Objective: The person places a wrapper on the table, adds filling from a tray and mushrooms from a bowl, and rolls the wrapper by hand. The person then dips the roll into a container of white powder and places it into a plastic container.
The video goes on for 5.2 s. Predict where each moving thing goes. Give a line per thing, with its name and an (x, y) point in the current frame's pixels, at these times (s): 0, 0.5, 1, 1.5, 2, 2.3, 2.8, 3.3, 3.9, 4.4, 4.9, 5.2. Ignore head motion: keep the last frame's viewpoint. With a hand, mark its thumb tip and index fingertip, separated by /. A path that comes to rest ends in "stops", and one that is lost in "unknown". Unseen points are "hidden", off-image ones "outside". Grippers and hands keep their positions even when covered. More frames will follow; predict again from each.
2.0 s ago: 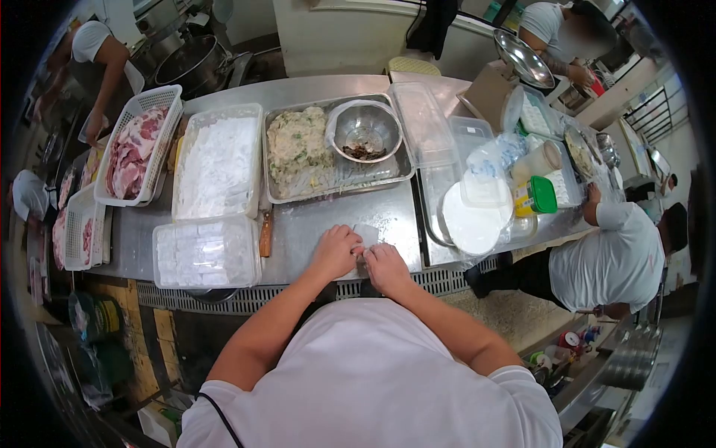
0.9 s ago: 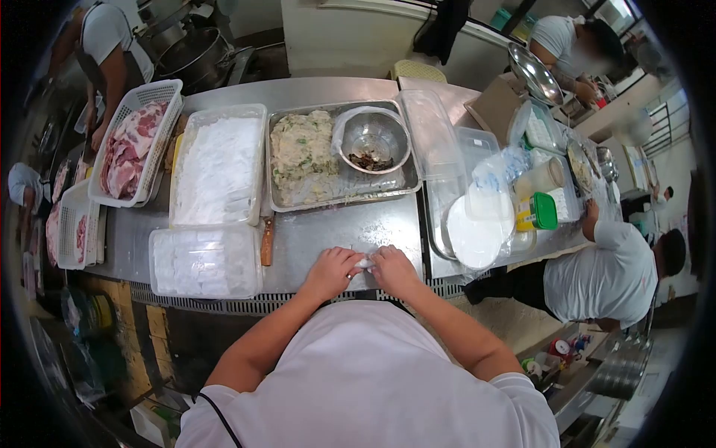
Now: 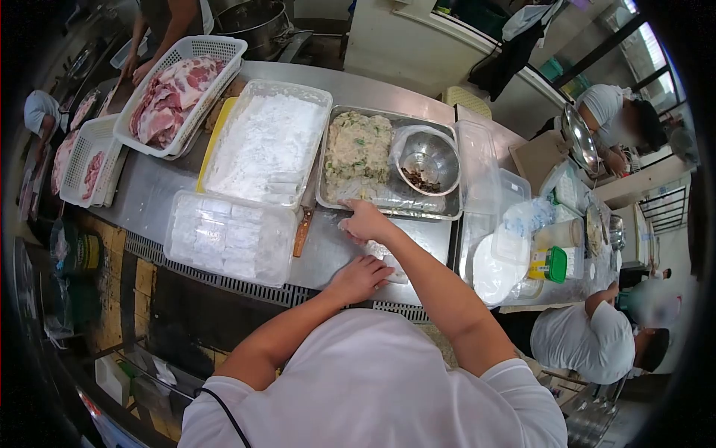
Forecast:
small white filled roll: (384, 265) (390, 275) (392, 275) (393, 267) (389, 257) (380, 229) (286, 168) stops
round translucent wrapper: hidden hidden hidden hidden hidden hidden hidden hidden hidden (500, 264) (453, 276) (396, 245)
left hand: (385, 284)/(391, 271) (386, 285)/(393, 271) (387, 282)/(394, 271) (390, 272)/(395, 260) (384, 256)/(384, 239) (352, 262)/(348, 244) (354, 261)/(348, 245) (356, 263)/(351, 246) (365, 273)/(368, 256) (366, 271)/(370, 255) (383, 278)/(391, 254) (365, 270)/(381, 262)
right hand: (343, 225)/(341, 208) (404, 255)/(385, 227) (425, 278)/(408, 259) (399, 277)/(400, 263) (394, 268)/(398, 245) (381, 239)/(382, 219) (287, 164)/(287, 158) (295, 175)/(291, 166) (459, 288)/(464, 277) (473, 284)/(478, 280) (432, 287)/(437, 281) (395, 283)/(397, 274)

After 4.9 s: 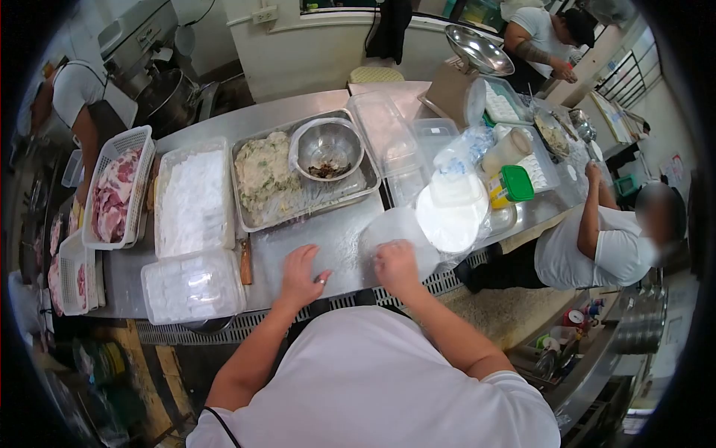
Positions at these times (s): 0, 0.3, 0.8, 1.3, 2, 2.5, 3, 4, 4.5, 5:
round translucent wrapper: (397, 243) (326, 238) (313, 242) stops
portion of pale minced filling: hidden hidden hidden hidden hidden hidden hidden (266, 216) (313, 264) (317, 266)
left hand: (325, 273)/(317, 248) (308, 272)/(318, 259) (299, 272)/(291, 270) (299, 267)/(300, 260) (302, 273)/(303, 264) (301, 272)/(302, 263) (301, 272)/(300, 265) (301, 274)/(297, 266) stops
right hand: (378, 262)/(378, 254) (338, 273)/(335, 264) (340, 261)/(346, 259) (348, 274)/(346, 252) (285, 208)/(284, 205) (281, 207)/(284, 202) (276, 213)/(282, 211) (268, 220)/(261, 219) (314, 266)/(306, 260) (329, 265)/(323, 261)

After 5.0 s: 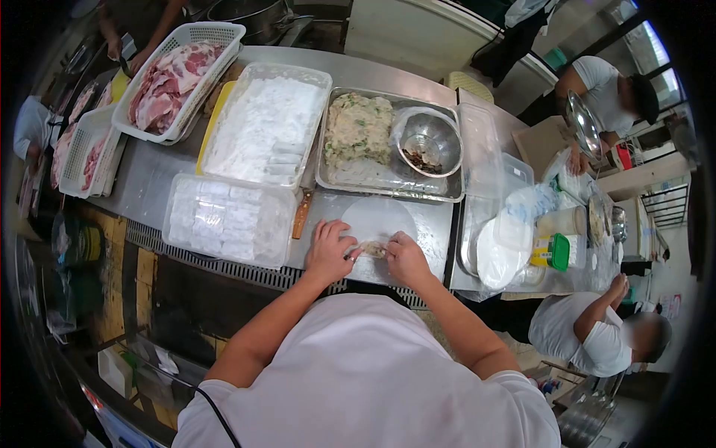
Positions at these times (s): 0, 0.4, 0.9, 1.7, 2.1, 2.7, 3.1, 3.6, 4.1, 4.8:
right hand: (387, 253)/(383, 246) (389, 254)/(390, 249) (390, 256)/(392, 242) (439, 189)/(439, 179) (432, 167)/(433, 160) (416, 163)/(415, 156) (415, 152)/(411, 149) (418, 149)/(417, 145) (415, 152)/(415, 152) (424, 151)/(423, 150)

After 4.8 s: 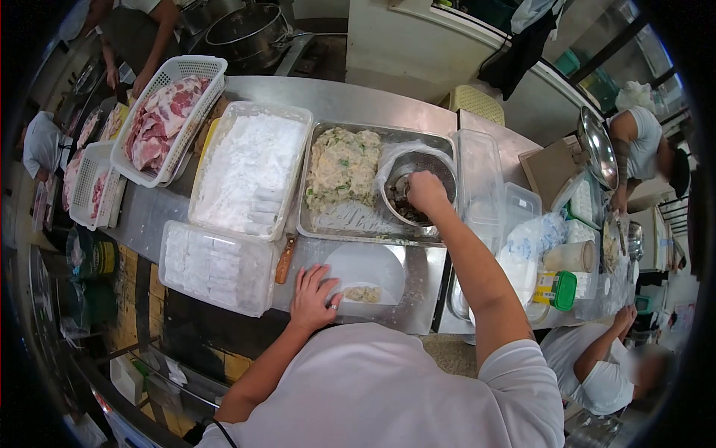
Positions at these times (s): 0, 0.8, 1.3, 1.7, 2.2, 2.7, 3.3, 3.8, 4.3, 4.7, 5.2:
pinch of dark mushroom pieces: hidden (408, 191) (401, 192) (386, 245) (364, 289) (369, 289) (364, 288) (361, 291) stops
right hand: (415, 189)/(415, 187) (415, 192)/(410, 189) (406, 195)/(404, 195) (388, 251)/(385, 246) (367, 304)/(362, 296) (367, 299)/(366, 295) (366, 297)/(366, 293) (370, 293)/(365, 286) (390, 286)/(394, 285) (385, 300)/(390, 299) (423, 195)/(421, 187)

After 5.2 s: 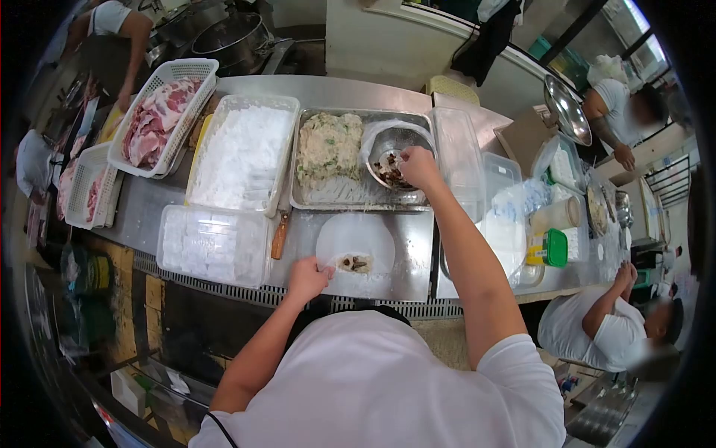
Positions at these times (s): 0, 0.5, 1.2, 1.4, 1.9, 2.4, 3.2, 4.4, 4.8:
round translucent wrapper: (356, 246) (353, 246) (353, 245) (351, 245) (355, 245) (351, 246) (354, 251) (355, 270) (355, 268)
small dark mushroom piece: hidden (386, 168) (357, 257) (360, 259) (362, 261) (359, 261) hidden hidden hidden
left hand: (329, 270)/(325, 271) (330, 268)/(324, 273) (331, 269)/(325, 271) (331, 269)/(326, 271) (331, 271)/(325, 274) (330, 274)/(325, 277) (345, 277)/(348, 258) (352, 281)/(352, 276) (351, 273)/(353, 264)
right hand: (405, 162)/(402, 156) (393, 158)/(393, 155) (364, 257)/(358, 255) (366, 258)/(360, 255) (388, 262)/(394, 262) (375, 272)/(377, 275) (360, 273)/(358, 267) (363, 286)/(365, 279) (359, 285)/(361, 274)

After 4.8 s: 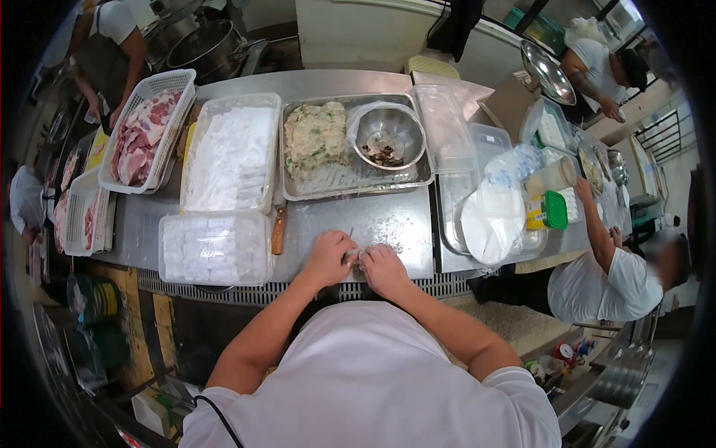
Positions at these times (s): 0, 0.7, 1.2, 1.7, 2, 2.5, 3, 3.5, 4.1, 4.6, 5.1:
round translucent wrapper: (357, 252) (361, 247) (362, 246) (356, 246) (361, 249) (365, 249) (360, 241) (353, 231) (316, 201) (249, 161) (244, 164)
left hand: (354, 258)/(354, 248) (357, 257)/(362, 239) (356, 257)/(362, 240) (357, 262)/(361, 244) (358, 261)/(361, 244) (358, 259)/(362, 243) (355, 248)/(359, 235) (348, 233)/(345, 218) (328, 253)/(319, 236) stops
right hand: (363, 269)/(363, 257) (368, 255)/(367, 242) (351, 211)/(360, 196) (299, 206)/(291, 196) (362, 232)/(338, 207) (395, 247)/(372, 233) (366, 250)/(362, 239) (359, 243)/(358, 220) (318, 206)/(313, 193) (249, 154)/(245, 152) (246, 156)/(240, 152)

